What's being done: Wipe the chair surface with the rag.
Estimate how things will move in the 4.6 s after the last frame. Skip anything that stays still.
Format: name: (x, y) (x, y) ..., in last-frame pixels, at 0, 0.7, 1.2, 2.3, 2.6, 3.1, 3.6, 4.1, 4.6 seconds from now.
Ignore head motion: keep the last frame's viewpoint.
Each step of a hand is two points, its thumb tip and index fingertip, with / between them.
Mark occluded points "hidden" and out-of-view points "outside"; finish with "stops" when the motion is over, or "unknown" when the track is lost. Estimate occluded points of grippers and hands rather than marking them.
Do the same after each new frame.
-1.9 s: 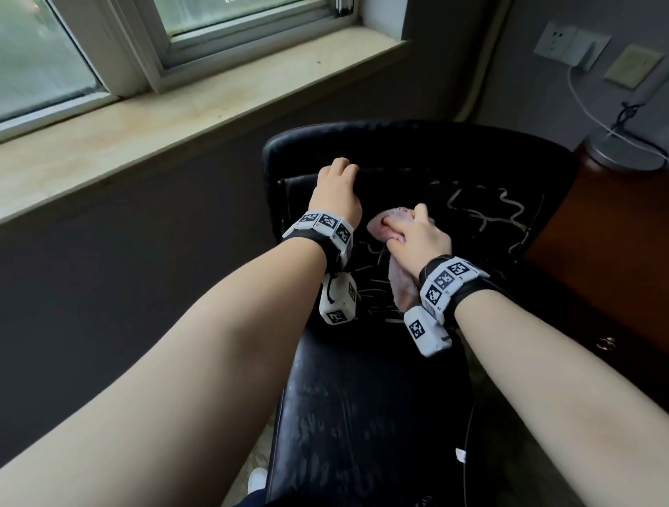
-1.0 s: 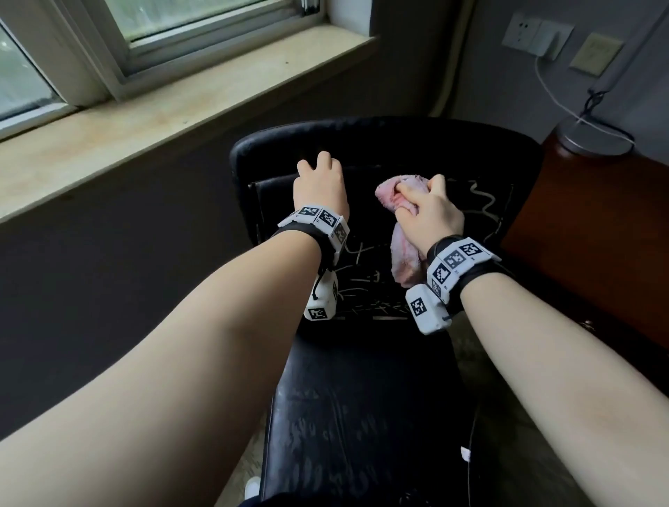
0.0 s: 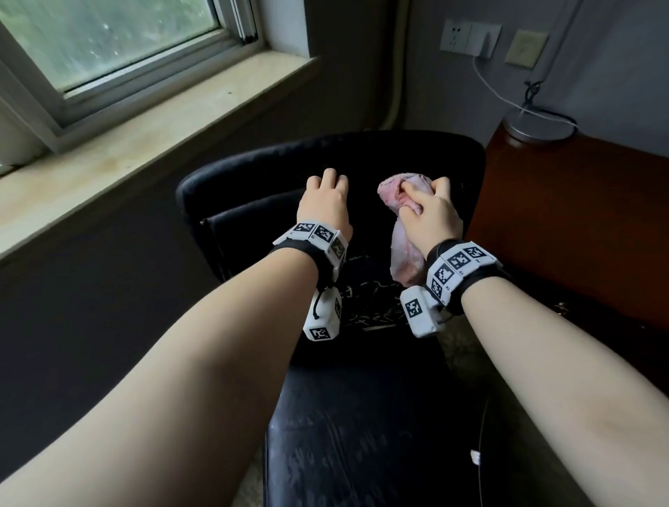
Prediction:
pink rag: (403, 220) (417, 272) (442, 210) (452, 224) (445, 267) (400, 282) (265, 280) (255, 262) (290, 315)
left hand: (335, 216)/(341, 181) (354, 226)/(343, 185) (381, 224)/(388, 177) (380, 228)/(388, 177) (379, 232)/(387, 177) (319, 248)/(330, 198) (190, 252)/(188, 221) (213, 217)/(224, 225) (224, 223)/(232, 224)
right hand: (407, 208)/(401, 188) (412, 248)/(402, 246) (454, 201)/(449, 176) (467, 212)/(467, 188) (460, 245)/(457, 224) (398, 253)/(386, 233) (266, 275)/(248, 254) (254, 279)/(247, 256) (283, 329)/(276, 309)

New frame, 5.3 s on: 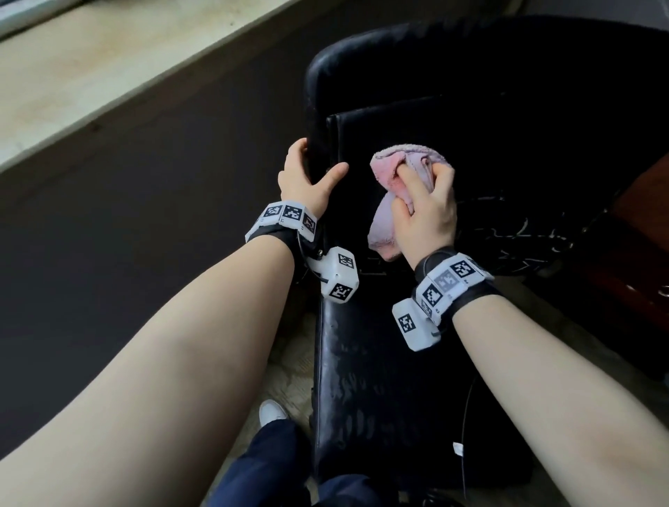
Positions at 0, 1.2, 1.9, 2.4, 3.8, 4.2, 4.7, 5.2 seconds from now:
pink rag: (395, 191) (438, 191) (435, 260) (529, 210) (569, 204) (519, 245) (530, 285) (595, 215)
left hand: (342, 164)/(304, 141) (377, 169)/(309, 161) (392, 162)/(333, 152) (432, 209)/(463, 140) (473, 215)/(513, 152) (469, 213)/(512, 152) (495, 217)/(527, 156) (514, 210)/(566, 153)
right hand: (403, 204)/(397, 171) (447, 196)/(439, 177) (433, 246)/(425, 247) (537, 211)/(535, 188) (583, 210)/(580, 184) (522, 243)/(511, 234) (545, 269)/(533, 262) (606, 215)/(598, 198)

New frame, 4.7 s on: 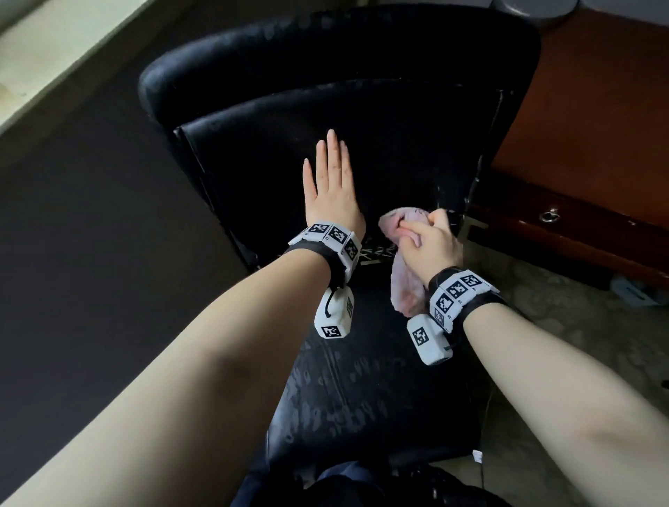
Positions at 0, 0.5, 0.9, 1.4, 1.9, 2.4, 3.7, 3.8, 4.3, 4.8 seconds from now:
pink rag: (402, 254) (428, 176) (413, 236) (461, 208) (470, 175) (437, 244) (276, 276) (258, 282) (220, 246) (281, 282)
left hand: (343, 203)/(344, 141) (357, 192)/(378, 129) (361, 201)/(375, 134) (395, 191)/(419, 127) (370, 189)/(407, 125) (359, 187)/(394, 122) (193, 242)/(199, 209) (176, 242)/(182, 235) (198, 219)/(221, 233) (208, 258)/(210, 224)
right hand: (409, 236)/(400, 232) (435, 174)/(425, 160) (415, 228)/(409, 228) (471, 199)/(461, 189) (487, 163)/(480, 141) (444, 233)/(433, 220) (284, 272)/(268, 252) (268, 283)/(253, 261) (227, 266)/(214, 249) (281, 303)/(270, 288)

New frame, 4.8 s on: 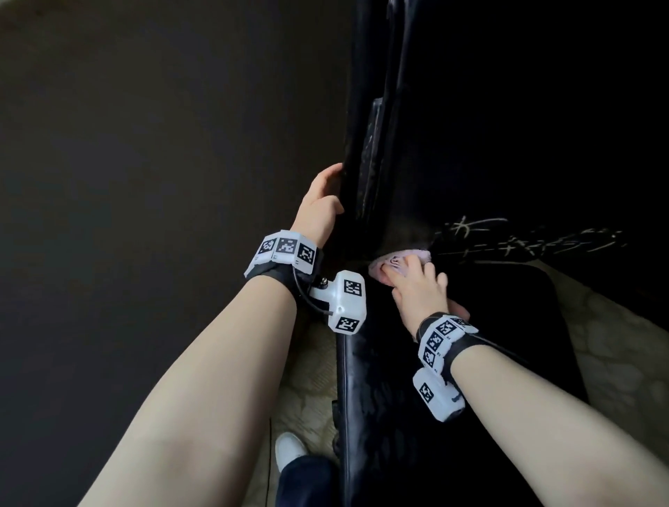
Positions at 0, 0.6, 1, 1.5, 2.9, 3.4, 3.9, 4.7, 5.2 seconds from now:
pink rag: (401, 266) (443, 214) (412, 260) (457, 261) (503, 279) (552, 223) (504, 269) (601, 228) (544, 312)
left hand: (339, 214)/(348, 170) (400, 186)/(338, 169) (393, 184)/(344, 167) (404, 178)/(351, 165) (426, 196)/(386, 206) (483, 160)/(405, 208) (485, 157)/(410, 203) (534, 158)/(460, 211) (534, 151)/(461, 212)
right hand: (397, 293)/(383, 271) (453, 231)/(450, 197) (414, 265)/(407, 242) (469, 272)/(462, 236) (511, 292)/(505, 262) (556, 238)/(552, 211) (494, 283)/(495, 262) (595, 250)/(599, 220) (544, 291)/(549, 272)

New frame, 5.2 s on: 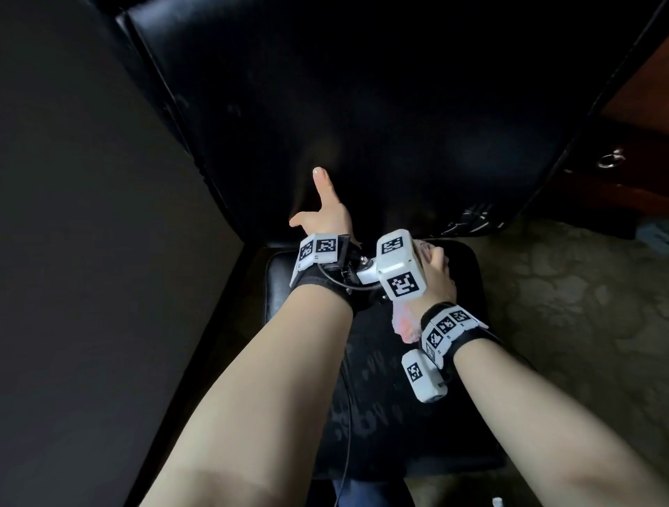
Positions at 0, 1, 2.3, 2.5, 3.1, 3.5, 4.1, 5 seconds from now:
pink rag: (412, 287) (456, 244) (439, 279) (398, 278) (319, 295) (303, 297) (276, 281) (302, 256)
left hand: (314, 160)/(297, 221) (347, 148)/(332, 213) (329, 182)/(333, 217) (278, 235)/(272, 239) (237, 238)/(236, 228) (230, 226)/(245, 209) (245, 220)/(235, 203) (235, 229)/(229, 214)
right hand: (407, 267)/(413, 246) (435, 270)/(439, 228) (452, 260)/(443, 245) (408, 264)/(399, 241) (328, 295)/(316, 271) (306, 292)/(288, 276) (287, 285)/(268, 279) (315, 275)/(301, 269)

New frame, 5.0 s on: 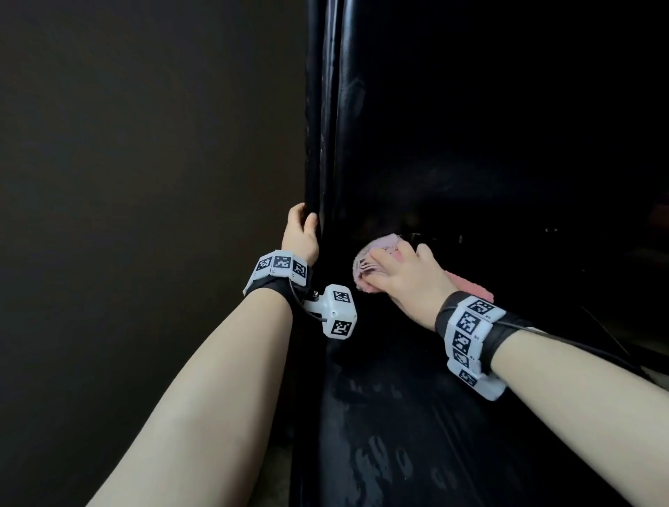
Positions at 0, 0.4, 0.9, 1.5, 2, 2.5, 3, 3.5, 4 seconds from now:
pink rag: (385, 259) (352, 229) (445, 252) (478, 243) (532, 266) (520, 261) (524, 264) (475, 258) (462, 114)
left hand: (309, 214)/(303, 204) (307, 219)/(296, 207) (303, 216)/(296, 207) (302, 218)/(295, 212) (421, 226)/(425, 138) (437, 241)/(468, 170) (428, 236)/(469, 173) (411, 225)/(464, 172) (364, 152)/(399, 87)
right hand: (397, 292)/(378, 281) (369, 258)/(342, 246) (452, 308)/(427, 277) (479, 296)/(470, 275) (539, 261)/(531, 227) (554, 247)/(577, 225) (568, 247)/(588, 227) (522, 246)/(527, 252) (503, 54)/(507, 39)

